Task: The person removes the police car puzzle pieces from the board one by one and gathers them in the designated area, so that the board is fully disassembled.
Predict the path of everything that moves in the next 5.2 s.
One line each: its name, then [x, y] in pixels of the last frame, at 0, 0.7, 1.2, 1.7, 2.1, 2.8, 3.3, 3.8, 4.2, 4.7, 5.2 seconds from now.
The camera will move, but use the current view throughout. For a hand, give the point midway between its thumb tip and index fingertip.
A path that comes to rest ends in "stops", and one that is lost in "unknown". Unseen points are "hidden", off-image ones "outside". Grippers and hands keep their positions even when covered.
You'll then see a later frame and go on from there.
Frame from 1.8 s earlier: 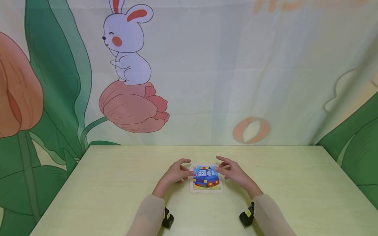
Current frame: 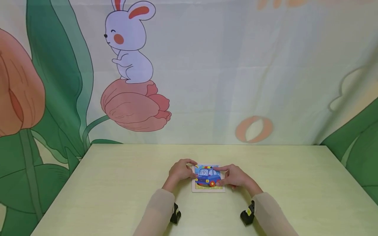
light blue puzzle piece with yellow spot: [198, 168] [198, 168] [199, 166] [182, 162] [154, 157] [144, 160] stops
left hand: [197, 166] [197, 165] [196, 163] [180, 158] [155, 152] [146, 154] [145, 155] [165, 153] [189, 161] [201, 163] [203, 166]

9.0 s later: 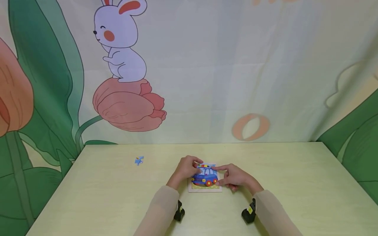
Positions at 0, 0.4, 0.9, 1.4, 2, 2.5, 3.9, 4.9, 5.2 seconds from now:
puzzle piece with red and yellow siren: [204, 167] [204, 166] [204, 166] [204, 167] [204, 166] [204, 165] [152, 159] stops
left hand: [201, 163] [202, 163] [202, 163] [201, 162] [201, 163] [201, 163] [154, 155] [156, 153] [165, 154]

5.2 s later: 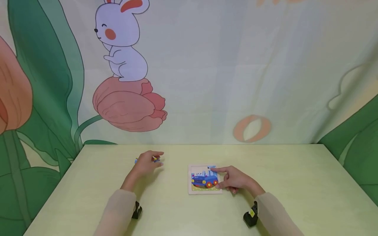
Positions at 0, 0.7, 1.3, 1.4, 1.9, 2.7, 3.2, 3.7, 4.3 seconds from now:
light blue sky corner puzzle piece: [212, 169] [212, 169] [212, 169] [212, 169] [213, 170] [213, 169] [213, 169] [213, 168] [197, 162]
left hand: [165, 155] [194, 161] [207, 164] [207, 164] [208, 166] [208, 167] [208, 166] [210, 164] [195, 157]

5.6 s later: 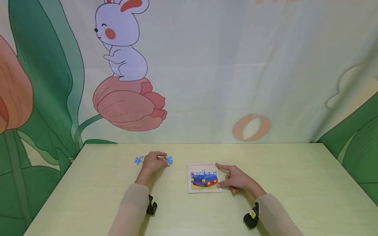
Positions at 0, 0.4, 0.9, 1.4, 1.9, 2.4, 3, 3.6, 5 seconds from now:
left hand: [169, 156] [167, 156] [167, 155] [173, 156] [187, 165] [194, 171] stops
right hand: [214, 170] [213, 170] [214, 170] [214, 170] [214, 170] [213, 170] [207, 176] stops

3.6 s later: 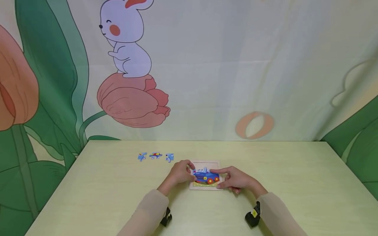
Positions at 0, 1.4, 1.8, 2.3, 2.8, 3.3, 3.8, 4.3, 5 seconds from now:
dark blue car hood puzzle piece: [197, 174] [198, 174] [198, 174] [197, 173] [191, 170] [169, 167] [146, 167] [140, 166] [141, 166]
left hand: [195, 170] [196, 170] [196, 168] [197, 169] [191, 166] [170, 162] [150, 161] [144, 162] [144, 161]

